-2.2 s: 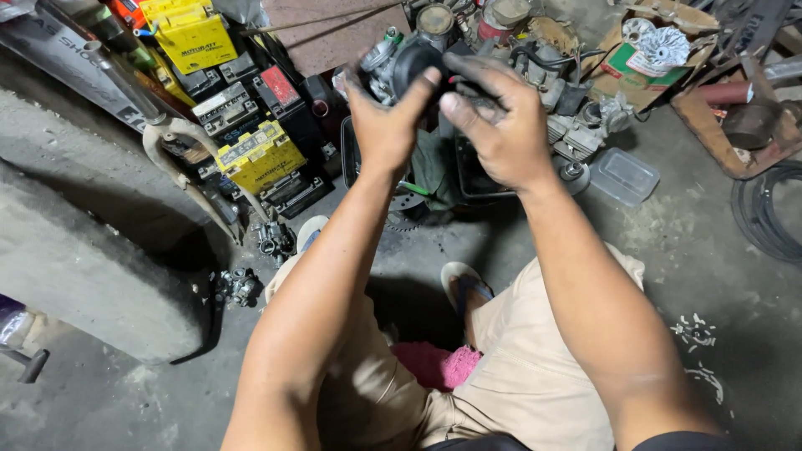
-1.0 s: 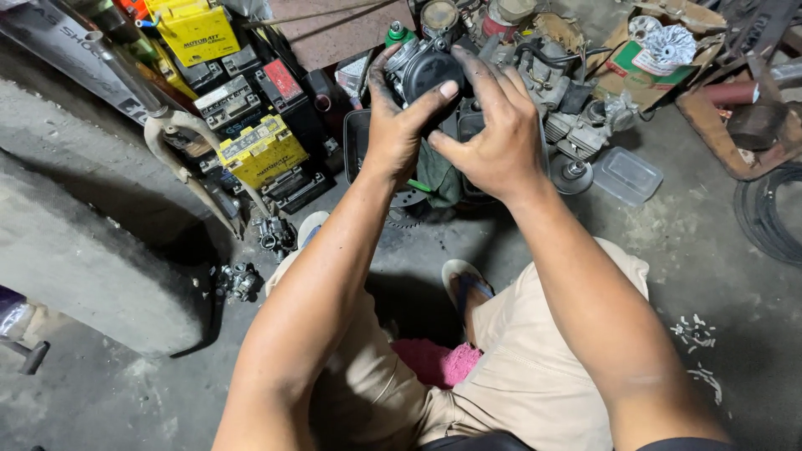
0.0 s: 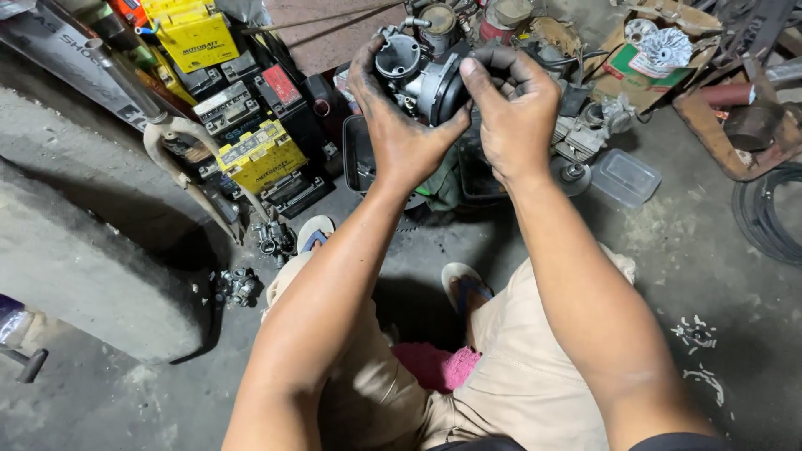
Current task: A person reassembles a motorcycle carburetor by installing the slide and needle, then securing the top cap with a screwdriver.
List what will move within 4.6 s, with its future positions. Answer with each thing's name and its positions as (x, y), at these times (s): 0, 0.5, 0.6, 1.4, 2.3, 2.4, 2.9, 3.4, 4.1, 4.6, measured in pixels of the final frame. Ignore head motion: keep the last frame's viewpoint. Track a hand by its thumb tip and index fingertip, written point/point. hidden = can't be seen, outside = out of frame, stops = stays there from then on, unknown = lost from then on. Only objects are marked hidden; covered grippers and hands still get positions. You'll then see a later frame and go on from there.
silver carburetor with black cap: (420, 76) (423, 79) (425, 79) (426, 80) (428, 82) (429, 82) (440, 83) (428, 83) stops
left hand: (460, 106)/(377, 44) (465, 104)/(380, 46) (464, 104)/(380, 46) (468, 106)/(382, 49) (465, 106)/(385, 52) (469, 109)/(387, 53) (476, 110)/(398, 53) (468, 106)/(384, 53) stops
right hand: (464, 65)/(474, 56) (474, 55)/(473, 76) (470, 61)/(478, 61) (476, 58)/(473, 59) (469, 63)/(474, 62) (472, 60)/(476, 67) (494, 54)/(485, 69) (475, 59)/(478, 73) stops

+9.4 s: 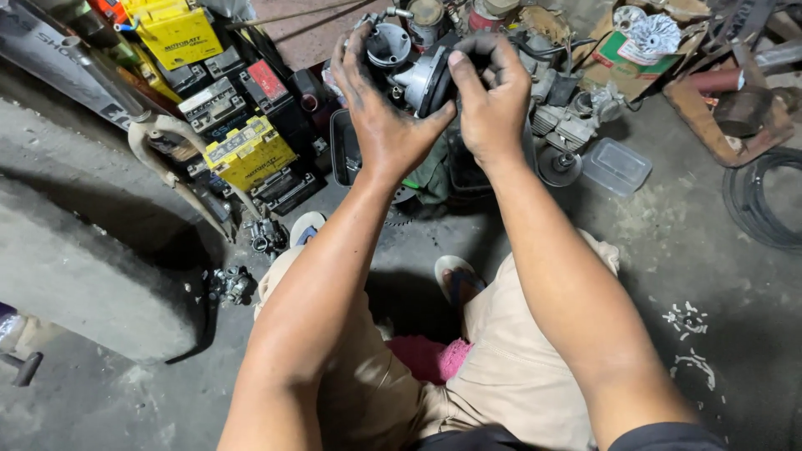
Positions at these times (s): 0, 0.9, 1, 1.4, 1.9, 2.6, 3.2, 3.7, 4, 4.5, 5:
silver carburetor with black cap: (410, 69) (411, 70) (411, 71) (410, 71) (389, 72) (388, 71) (386, 70) (381, 70) (381, 71) (387, 74) (442, 113)
screwdriver with black and red handle: hidden hidden hidden hidden hidden hidden hidden (509, 116) (509, 108) (504, 86) (486, 52)
left hand: (455, 97)/(362, 34) (454, 98)/(365, 34) (454, 99)/(365, 35) (453, 99)/(362, 38) (403, 61)/(362, 55) (397, 60)/(367, 58) (395, 56)/(361, 58) (385, 54)/(366, 58) (385, 56)/(366, 60) (390, 60)/(384, 61) (430, 115)/(446, 84)
right hand: (455, 56)/(458, 50) (460, 53)/(463, 58) (460, 52)/(463, 57) (457, 50)/(456, 67) (437, 59)/(446, 37) (410, 89)/(422, 56) (478, 37)/(477, 21) (499, 127)/(524, 131) (500, 138)/(517, 127) (499, 117)/(513, 80) (477, 54)/(504, 33)

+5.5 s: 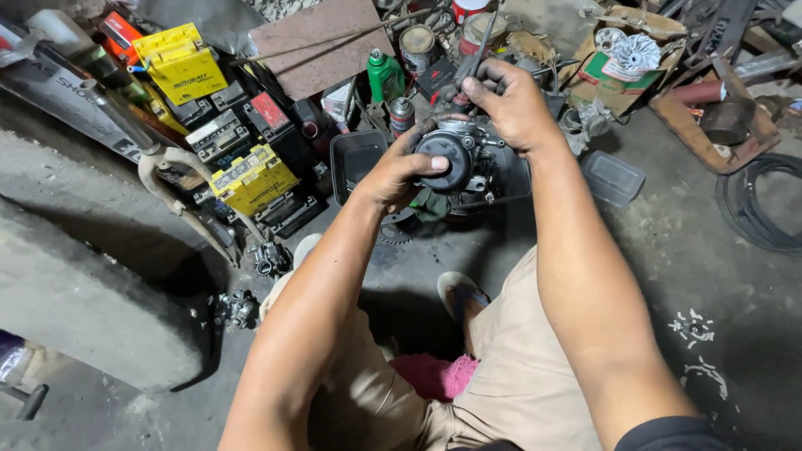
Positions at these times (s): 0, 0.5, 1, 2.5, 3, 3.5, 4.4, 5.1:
silver carburetor with black cap: (452, 159) (448, 163) (449, 160) (458, 169) (461, 170) (459, 171) (456, 171) (454, 182)
screwdriver with black and red handle: (472, 78) (494, 63) (451, 89) (454, 95) (455, 100) (442, 107) (452, 100) (454, 122)
left hand: (443, 163)/(462, 119) (450, 176)/(456, 124) (453, 178)/(434, 114) (462, 192)/(456, 126) (465, 193)/(457, 123) (464, 198)/(446, 112) (464, 200)/(445, 113) (457, 219)/(445, 129)
right hand: (462, 82)/(461, 85) (531, 30)/(521, 28) (518, 40)/(510, 46) (522, 44)/(518, 49) (510, 48)/(503, 51) (552, 28)/(539, 41) (480, 102)/(477, 86) (471, 87)/(476, 52)

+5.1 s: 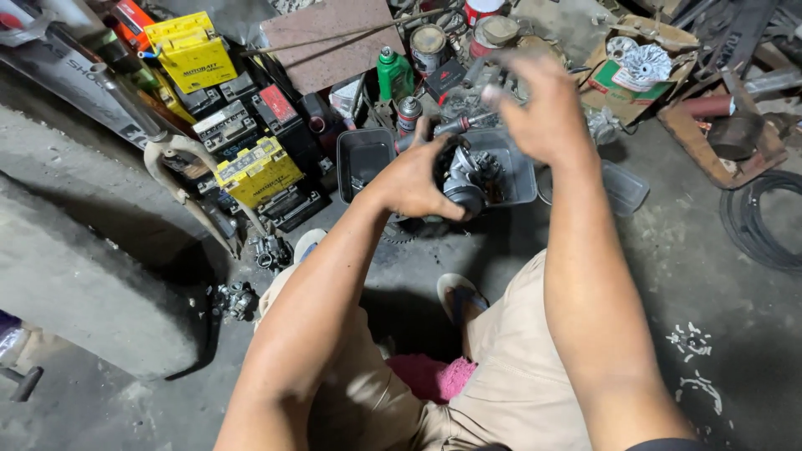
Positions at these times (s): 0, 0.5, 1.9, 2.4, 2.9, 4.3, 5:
silver carburetor with black cap: (462, 183) (467, 172) (394, 100) stops
screwdriver with black and red handle: (466, 123) (470, 106) (495, 106) (484, 129) stops
left hand: (464, 220)/(456, 130) (469, 205)/(455, 117) (420, 102)/(362, 72) (415, 107)/(355, 70) (418, 109)/(354, 72) (421, 111)/(342, 80) (421, 112)/(332, 83)
right hand: (485, 88)/(492, 53) (530, 58)/(529, 60) (502, 128)/(500, 101) (492, 145)/(496, 117) stops

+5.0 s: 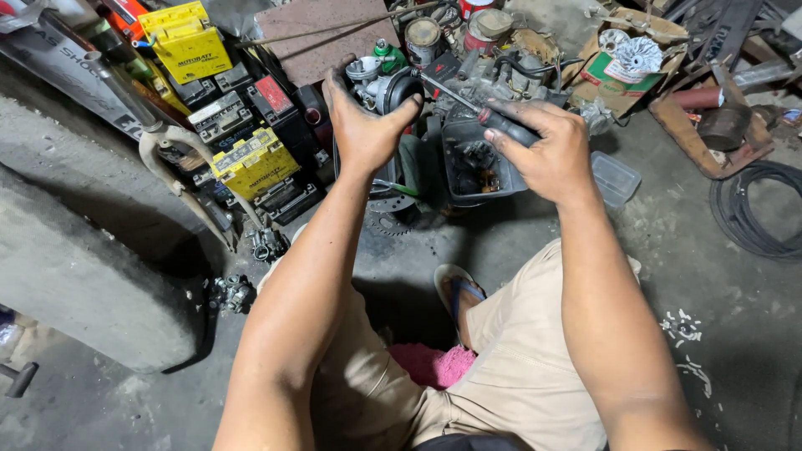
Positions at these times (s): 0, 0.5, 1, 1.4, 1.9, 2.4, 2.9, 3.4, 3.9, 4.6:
silver carburetor with black cap: (385, 89) (386, 88) (389, 89) (384, 85) (377, 82) (363, 84) (362, 89) (383, 97) (382, 101) (404, 83)
screwdriver with black and red handle: (482, 114) (483, 116) (486, 121) (486, 115) (484, 108) (473, 98) (478, 96) (497, 106) (491, 122) (512, 110)
left hand: (415, 99)/(326, 72) (417, 103)/(327, 72) (422, 113)/(328, 62) (415, 108)/(324, 59) (410, 105)/(315, 58) (398, 103)/(301, 65) (397, 106)/(322, 60) (422, 118)/(331, 71) (418, 124)/(343, 72) (436, 108)/(370, 58)
right hand: (489, 132)/(494, 100) (489, 134)/(493, 101) (505, 123)/(499, 115) (503, 129)/(508, 111) (506, 126)/(513, 104) (510, 109)/(516, 100) (522, 103)/(529, 97) (540, 115)/(546, 103) (519, 137)/(527, 121) (544, 120)/(543, 115)

